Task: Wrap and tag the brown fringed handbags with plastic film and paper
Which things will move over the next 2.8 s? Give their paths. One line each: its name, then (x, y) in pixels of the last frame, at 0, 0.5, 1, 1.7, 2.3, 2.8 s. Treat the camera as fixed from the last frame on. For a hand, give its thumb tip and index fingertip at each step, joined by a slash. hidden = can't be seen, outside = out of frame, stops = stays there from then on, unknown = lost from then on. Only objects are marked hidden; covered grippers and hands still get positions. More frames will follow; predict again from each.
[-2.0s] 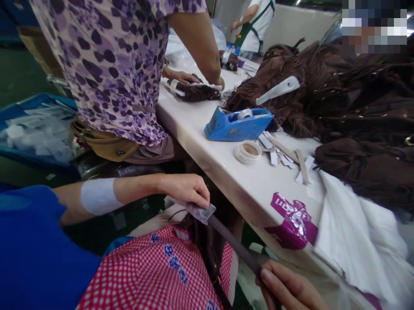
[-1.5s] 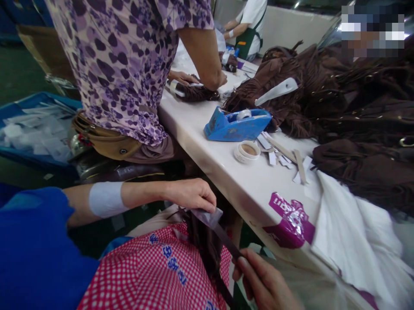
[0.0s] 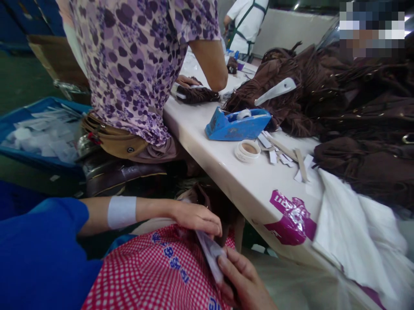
brown fringed handbag with strap: (217, 215) (208, 217) (203, 210) (211, 213) stops
translucent plastic film sleeve: (211, 254) (180, 228) (183, 234) (182, 221) (191, 236) (189, 236)
left hand: (218, 251)/(219, 245) (175, 226)/(169, 223) (178, 231)/(177, 230) (177, 222)/(178, 225) (188, 237)/(189, 235) (189, 238)/(187, 237)
right hand: (218, 254)/(216, 268) (201, 258)/(200, 267) (192, 245)/(190, 245) (198, 247)/(196, 241) (199, 251)/(197, 231) (197, 252)/(197, 233)

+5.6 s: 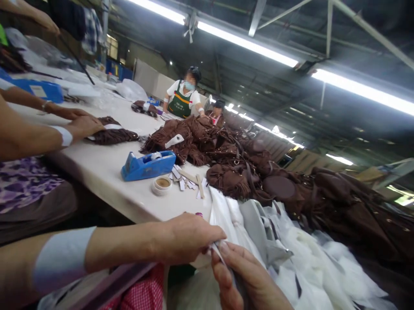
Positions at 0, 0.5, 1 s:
brown fringed handbag with strap: hidden (146, 263) (165, 288)
translucent plastic film sleeve: (219, 251) (199, 255) (204, 286)
right hand: (218, 244)/(212, 262) outside outside

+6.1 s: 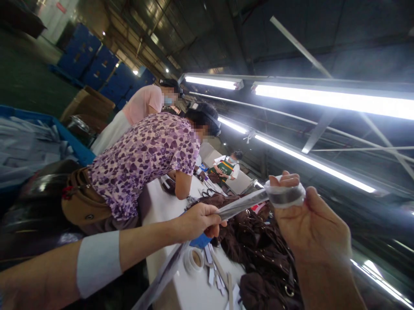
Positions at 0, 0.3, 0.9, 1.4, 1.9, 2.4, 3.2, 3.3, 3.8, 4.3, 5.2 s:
brown fringed handbag with strap: (126, 307) (120, 307) (95, 309) (90, 297) (103, 300) (125, 272) (124, 269) (124, 269) (111, 274) (122, 280) (118, 288)
translucent plastic film sleeve: (265, 196) (260, 203) (212, 231) (215, 216) (225, 203) (250, 195) (242, 190) (244, 190) (233, 197) (222, 205) (218, 257)
left hand: (224, 220)/(222, 228) (227, 222)/(218, 234) (212, 232)/(214, 233) (203, 218)/(199, 219) (213, 208)/(206, 211) (219, 198)/(216, 201) (204, 216)/(208, 213) (206, 216)/(207, 217) (186, 227)/(187, 224) (203, 214)/(195, 217) (194, 247)/(190, 252)
right hand: (306, 190)/(293, 176) (300, 194)/(273, 183) (215, 227)/(226, 253) (221, 198)/(220, 221) (238, 194)/(234, 189) (261, 190)/(256, 179) (259, 179)/(258, 173) (262, 177)/(261, 173) (232, 192)/(232, 185) (212, 219)/(214, 213) (208, 233)/(212, 278)

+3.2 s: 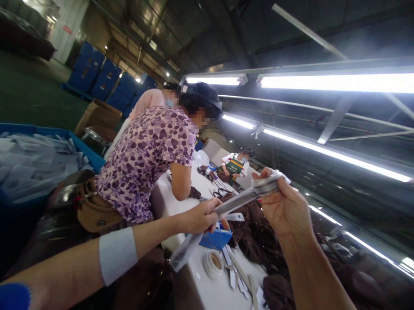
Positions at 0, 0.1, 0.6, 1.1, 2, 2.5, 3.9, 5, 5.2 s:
brown fringed handbag with strap: (148, 274) (147, 274) (137, 280) (146, 285) (144, 293) (149, 287) (145, 304) (158, 289) (163, 298)
translucent plastic film sleeve: (259, 189) (261, 189) (251, 197) (239, 205) (241, 261) (237, 257) (234, 234) outside outside
left hand: (220, 218)/(225, 214) (222, 217)/(224, 218) (204, 230)/(205, 227) (221, 215)/(212, 219) (215, 251)/(211, 256) (217, 261)/(212, 254) (220, 236)/(216, 247) outside/(216, 280) outside/(219, 296)
right hand: (277, 177)/(276, 170) (281, 174)/(278, 170) (249, 192)/(248, 184) (229, 220)/(230, 214) (227, 235)/(236, 282) (243, 231)/(234, 276) (255, 229)/(236, 232) (220, 309)/outside outside

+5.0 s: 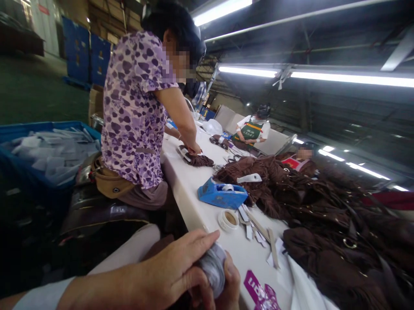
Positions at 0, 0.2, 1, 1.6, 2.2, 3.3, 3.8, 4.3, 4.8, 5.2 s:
brown fringed handbag with strap: (162, 245) (168, 252) outside (162, 309) (188, 280) hidden hidden (188, 252) (187, 257) (185, 252)
translucent plastic film sleeve: (211, 267) (212, 279) (189, 275) (213, 273) (219, 243) (209, 231) (205, 222) (208, 220) (214, 231) (209, 219)
tan and white paper strip: (273, 248) (273, 248) (273, 248) (273, 248) (273, 248) (272, 233) (278, 230) (216, 248) (214, 245) (212, 238)
left hand: (205, 277)/(220, 237) (206, 283)/(224, 251) (186, 263)/(198, 255) (209, 262)/(220, 257) (216, 240)/(232, 231) (210, 228)/(214, 241) (207, 213)/(209, 228) (209, 214)/(212, 227) (214, 230)/(214, 240) (211, 221)/(205, 230)
right hand: (228, 260)/(206, 273) (222, 268)/(199, 299) (200, 271)/(178, 277) (212, 275)/(215, 268) (219, 248)/(222, 232) (265, 234)/(260, 231) (276, 229)/(277, 240) (223, 248)/(224, 271) (216, 233)/(215, 251) (215, 240)/(216, 236)

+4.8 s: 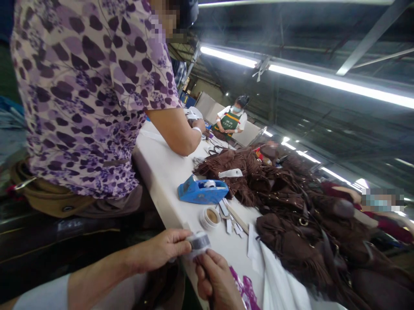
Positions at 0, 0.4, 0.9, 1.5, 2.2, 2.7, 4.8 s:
brown fringed handbag with strap: (165, 284) (162, 276) (163, 287) (155, 302) (162, 298) (162, 296) (155, 303)
translucent plastic film sleeve: (197, 244) (191, 228) (196, 251) (193, 267) (189, 255) (194, 251) (189, 281)
tan and white paper strip: (196, 256) (193, 247) (202, 259) (198, 261) (197, 243) (199, 235) (199, 264)
left hand: (197, 245)/(197, 252) (193, 232)/(187, 241) (194, 258)/(187, 262) (190, 274)/(180, 278) (190, 256)/(179, 259) (194, 250)/(191, 255) (203, 262)/(193, 268)
right hand: (200, 248)/(198, 263) (199, 256)/(199, 245) (208, 267)/(203, 268) (198, 261)/(194, 255) (200, 244)/(201, 243) (199, 237)/(204, 224) (205, 274)/(195, 270)

